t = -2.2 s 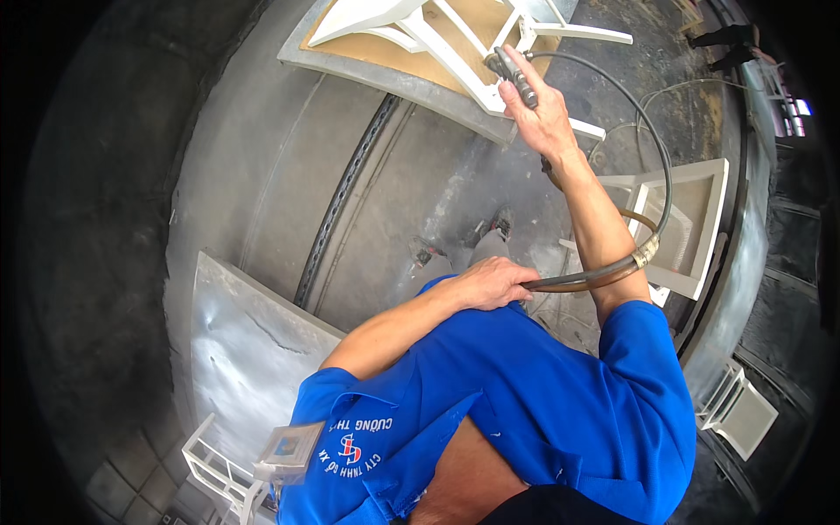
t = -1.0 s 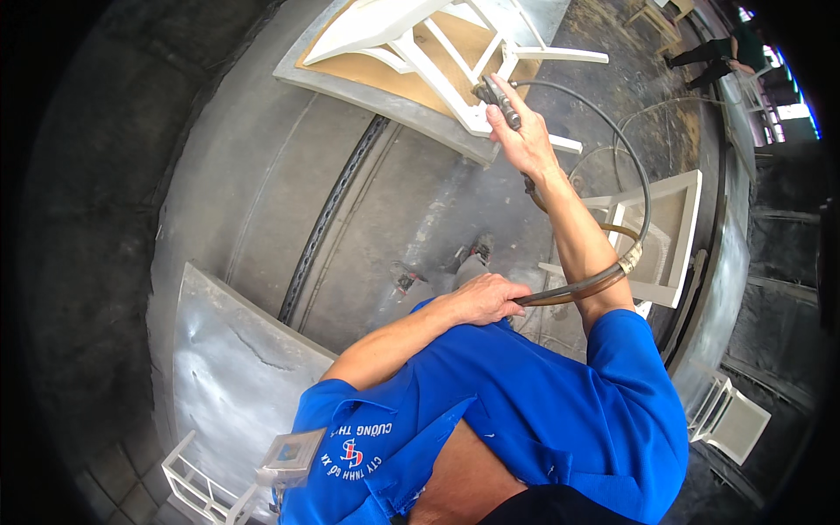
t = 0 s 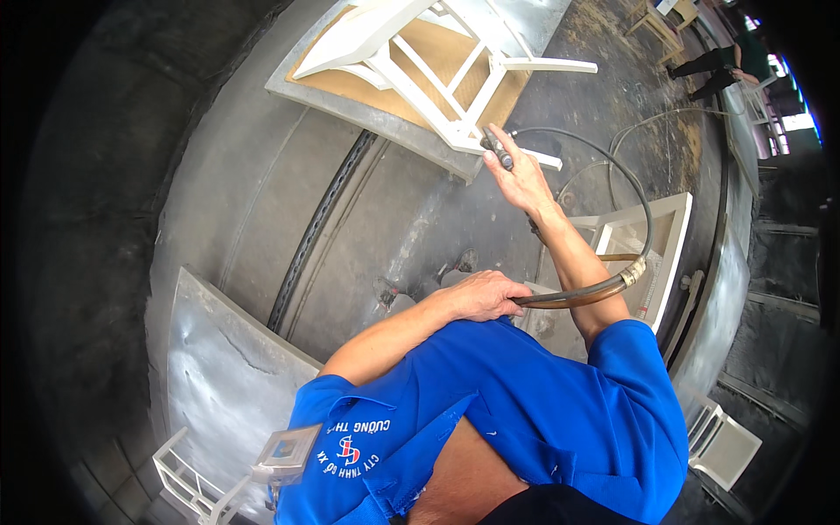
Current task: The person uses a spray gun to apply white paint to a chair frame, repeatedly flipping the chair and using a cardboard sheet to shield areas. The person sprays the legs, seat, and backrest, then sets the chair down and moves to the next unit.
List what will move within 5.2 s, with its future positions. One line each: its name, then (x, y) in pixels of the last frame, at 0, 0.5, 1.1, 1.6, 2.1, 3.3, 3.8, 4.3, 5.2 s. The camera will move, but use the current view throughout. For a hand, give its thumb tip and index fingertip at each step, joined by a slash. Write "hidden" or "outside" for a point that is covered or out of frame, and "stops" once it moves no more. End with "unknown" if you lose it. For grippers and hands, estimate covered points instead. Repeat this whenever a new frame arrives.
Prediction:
spray gun with hose: (497, 147) (473, 116) (595, 162) (600, 193) (473, 33) (657, 135) (613, 93) (567, 59) hidden
white cane-back chair frame: (423, 59) (423, 59) (423, 59) (423, 59) (431, 63) (450, 25) outside (465, 0) outside
brown cardboard sheet: (420, 72) (420, 72) (420, 72) (420, 72) (420, 72) (420, 72) (420, 72) (420, 72) (387, 124)
left hand: (522, 315)/(528, 303) (538, 305)/(545, 292) (600, 323)/(611, 313) (580, 236)/(601, 231) (330, 81)/(343, 97) outside outside outside (434, 192)/(431, 203)
right hand: (483, 151)/(490, 126) (453, 126)/(453, 79) (583, 188)/(587, 130) outside (474, 7)/(502, 5) (624, 75)/(627, 68) (528, 67)/(534, 62) outside outside

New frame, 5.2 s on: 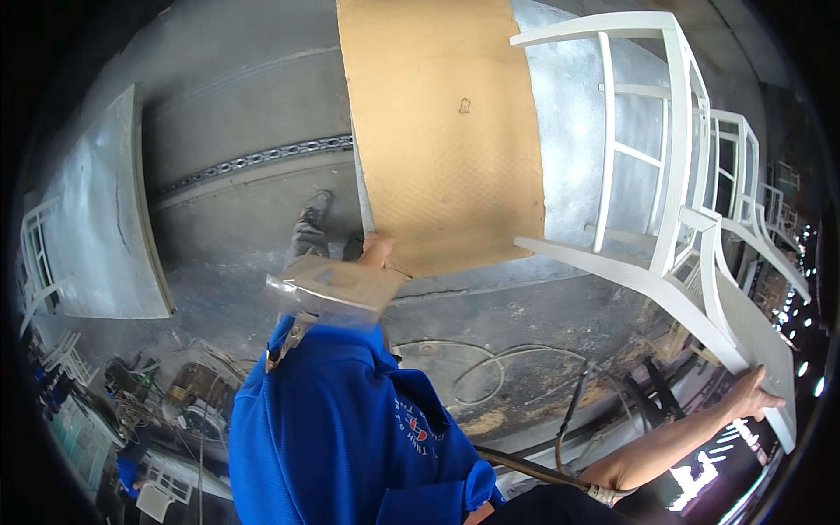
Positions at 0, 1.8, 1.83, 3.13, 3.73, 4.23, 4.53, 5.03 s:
spray gun with hose: hidden hidden hidden hidden hidden hidden (61, 409) (50, 367)
brown cardboard sheet: (446, 131) hidden hidden hidden (39, 289) (55, 263) stops
left hand: (385, 235)/(373, 235) (94, 474)/(91, 466) (94, 474)/(92, 466) unknown
right hand: (769, 361)/(779, 400) (578, 136)/(625, 99) (524, 119)/(575, 68) unknown

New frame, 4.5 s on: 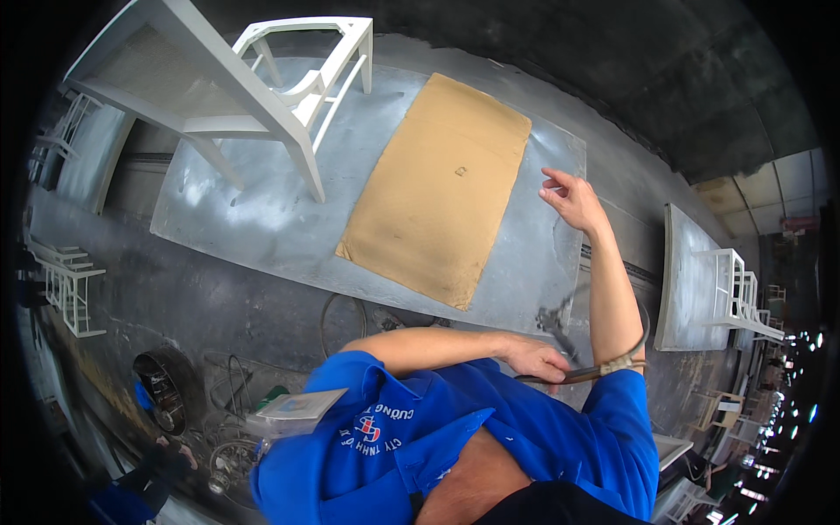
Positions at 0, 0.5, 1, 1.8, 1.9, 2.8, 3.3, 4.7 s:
spray gun with hose: (555, 322) (557, 268) (528, 272) (480, 28) (470, 7) (302, 68) (269, 66) (275, 61)
white cane-back chair frame: (269, 94) (269, 94) (269, 94) (261, 78) (262, 71) (247, 137) (244, 140) hidden
left hand: (556, 385)/(566, 377) (603, 323)/(591, 326) (590, 348)/(580, 343) outside outside unknown
right hand: (548, 198)/(552, 179) (519, 288)/(518, 265) (519, 276)/(527, 265) (488, 29)/(510, 10) (473, 8)/outside (280, 72)/(305, 42) (249, 73)/(276, 45) (255, 65)/(282, 37)

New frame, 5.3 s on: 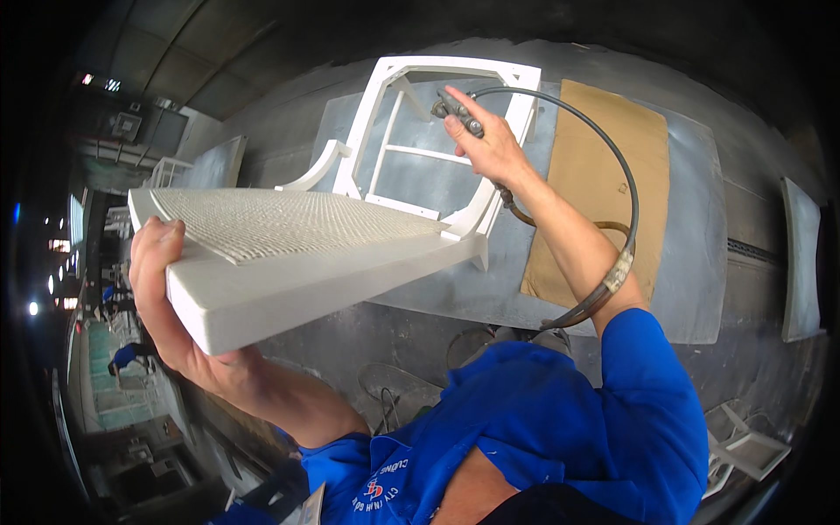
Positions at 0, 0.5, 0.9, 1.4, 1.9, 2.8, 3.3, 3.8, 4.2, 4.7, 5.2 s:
spray gun with hose: (458, 113) (449, 159) (471, 91) (483, 93) (685, 208) (517, 195) (460, 140) (506, 223) (598, 359) (626, 341) (647, 326)
white cane-back chair frame: (394, 190) (458, 183) (451, 186) (417, 189) (484, 184) hidden hidden (511, 119) (558, 109) (426, 135) (361, 131)
left hand: (230, 364)/(167, 227) (215, 359)/(161, 234) (218, 370)/(160, 240) (159, 243)/(149, 207) (354, 84)/(256, 145) unknown
right hand: (438, 118)/(443, 90) (439, 166)/(425, 142) (455, 86)/(452, 69) (465, 91)/(462, 65) (689, 214)/(687, 187) (489, 199)/(524, 155) (436, 142)/(467, 110) (479, 240)/(515, 187) (577, 376)/(607, 333) (596, 344)/(610, 297) (527, 261)/(552, 209)

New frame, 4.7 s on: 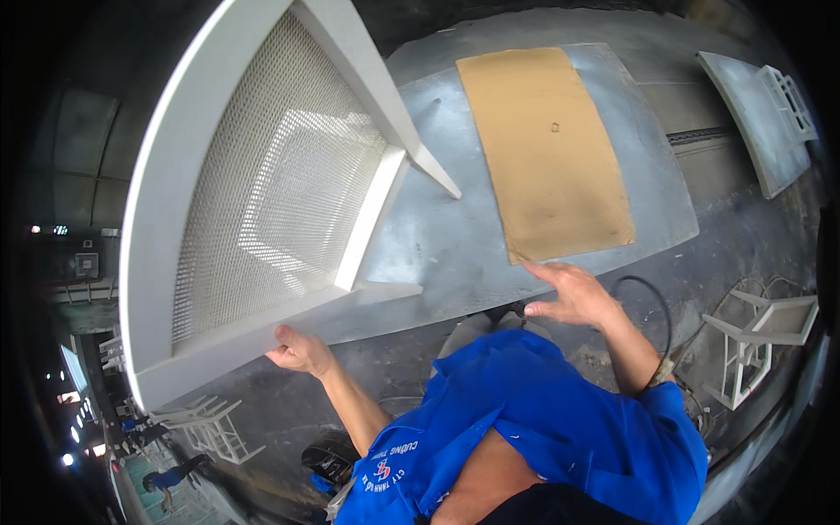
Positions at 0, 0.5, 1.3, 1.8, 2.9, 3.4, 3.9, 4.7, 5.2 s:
spray gun with hose: (565, 297) (588, 271) (582, 326) (572, 379) (538, 290) (560, 347) (600, 405) (613, 394) (691, 287)
white cane-back chair frame: (302, 210) (258, 226) (297, 226) (354, 257) (426, 213) (425, 180) stops
left hand: (269, 332)/(254, 322) (101, 323)/(111, 305) (105, 249)/(119, 237) (193, 178)/(209, 180) (287, 282)/(297, 262) (301, 172)/(313, 169) (562, 510)/(592, 493) outside outside
right hand: (530, 313)/(530, 264) (445, 264)/(452, 206) (456, 282)/(466, 252) (469, 382)/(499, 355) (525, 222)/(536, 235) (608, 169)/(617, 177) (642, 238)/(665, 218) (630, 368)/(654, 355) (686, 248)/(687, 248)

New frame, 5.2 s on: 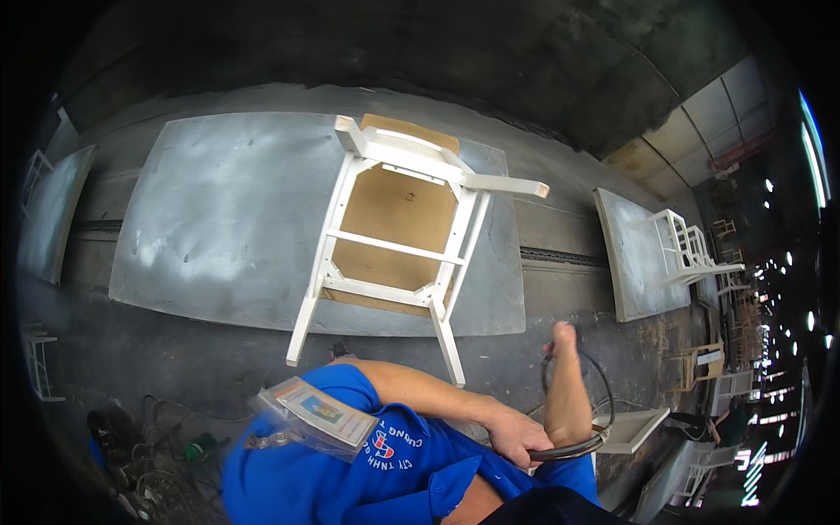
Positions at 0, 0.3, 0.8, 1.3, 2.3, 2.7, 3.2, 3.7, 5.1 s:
spray gun with hose: (553, 348) (653, 184) outside (499, 4) (436, 131) (409, 124) (429, 124) (408, 111) (471, 213)
left hand: (521, 469)/(525, 464) (469, 424)/(487, 418) (436, 333)/(443, 330) (395, 300)/(404, 307) (343, 291)/(356, 293) (339, 295)/(351, 300) (332, 300)/(345, 305) (332, 320)/(345, 320) (352, 354)/(366, 358)
right hand: (555, 322)/(553, 326) (663, 173)/(651, 176) outside (483, 2)/outside (430, 129)/(440, 120) (400, 123)/(412, 117) (422, 125)/(435, 116) (396, 110)/(411, 102) (460, 216)/(480, 189)

